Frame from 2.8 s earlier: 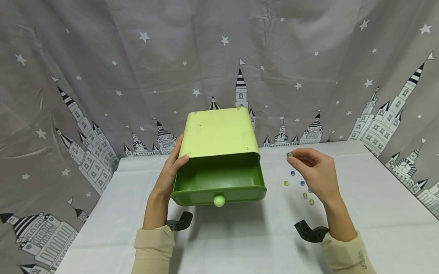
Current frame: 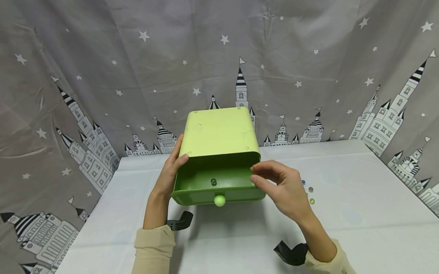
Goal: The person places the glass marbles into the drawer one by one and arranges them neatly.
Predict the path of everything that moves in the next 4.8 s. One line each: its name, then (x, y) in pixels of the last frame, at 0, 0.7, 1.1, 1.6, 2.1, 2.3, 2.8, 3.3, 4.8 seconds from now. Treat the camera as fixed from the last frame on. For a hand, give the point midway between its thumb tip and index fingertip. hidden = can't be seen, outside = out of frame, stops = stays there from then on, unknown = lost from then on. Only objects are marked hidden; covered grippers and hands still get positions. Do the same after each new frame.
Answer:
right hand: (244, 175) (247, 173) (249, 171) (252, 169) (263, 162) (270, 160) (278, 162) (278, 167) (278, 180)

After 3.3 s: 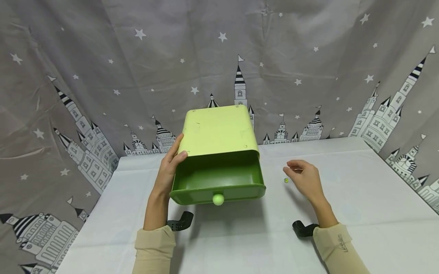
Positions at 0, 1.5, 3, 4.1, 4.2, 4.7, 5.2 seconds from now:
right hand: (277, 166) (278, 178) stops

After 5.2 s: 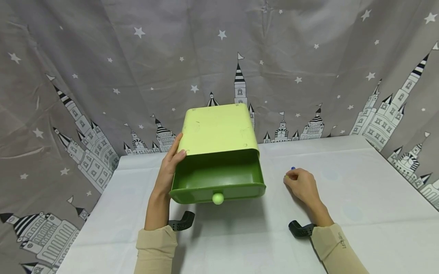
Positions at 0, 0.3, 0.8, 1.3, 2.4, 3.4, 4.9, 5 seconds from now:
yellow-green glass marble: (285, 177) (285, 176) (283, 165) (284, 156) (254, 167) (249, 170) hidden hidden
right hand: (278, 177) (278, 176) (274, 165) (275, 157) (244, 169) (239, 172) (245, 169) (250, 166)

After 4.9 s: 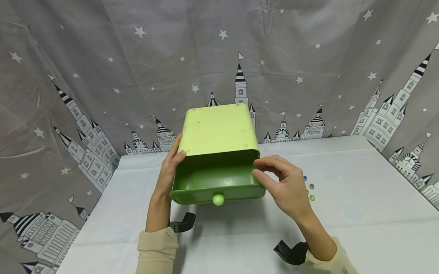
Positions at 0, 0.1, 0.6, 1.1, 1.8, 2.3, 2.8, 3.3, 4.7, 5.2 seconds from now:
blue glass marble: (294, 169) (294, 169) (294, 169) (294, 169) (294, 169) (294, 169) (294, 168) (294, 169) (289, 165) (289, 159)
right hand: (246, 169) (250, 166) (279, 150) (285, 151) (286, 163) (287, 167) (287, 169) (287, 170) (282, 167) (280, 160)

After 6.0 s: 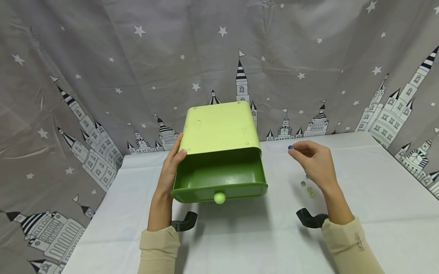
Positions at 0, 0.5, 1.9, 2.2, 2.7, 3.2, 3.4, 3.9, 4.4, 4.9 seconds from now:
blue glass marble: (290, 147) (275, 151) (252, 165) (251, 176) hidden hidden hidden hidden hidden hidden
right hand: (281, 149) (267, 153) (245, 168) (244, 168) (244, 168) (261, 155) (282, 145) (297, 147) (298, 159) (299, 169)

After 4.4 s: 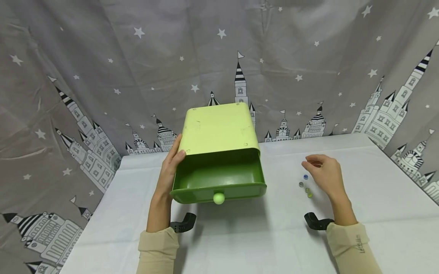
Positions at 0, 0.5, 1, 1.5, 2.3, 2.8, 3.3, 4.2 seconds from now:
blue glass marble: (305, 177) (305, 177) (305, 177) (305, 176) (306, 176) (305, 176) (303, 176) (303, 168)
right hand: (296, 160) (297, 170) (297, 175) (298, 176) (298, 176) (297, 177) (296, 177) (294, 168)

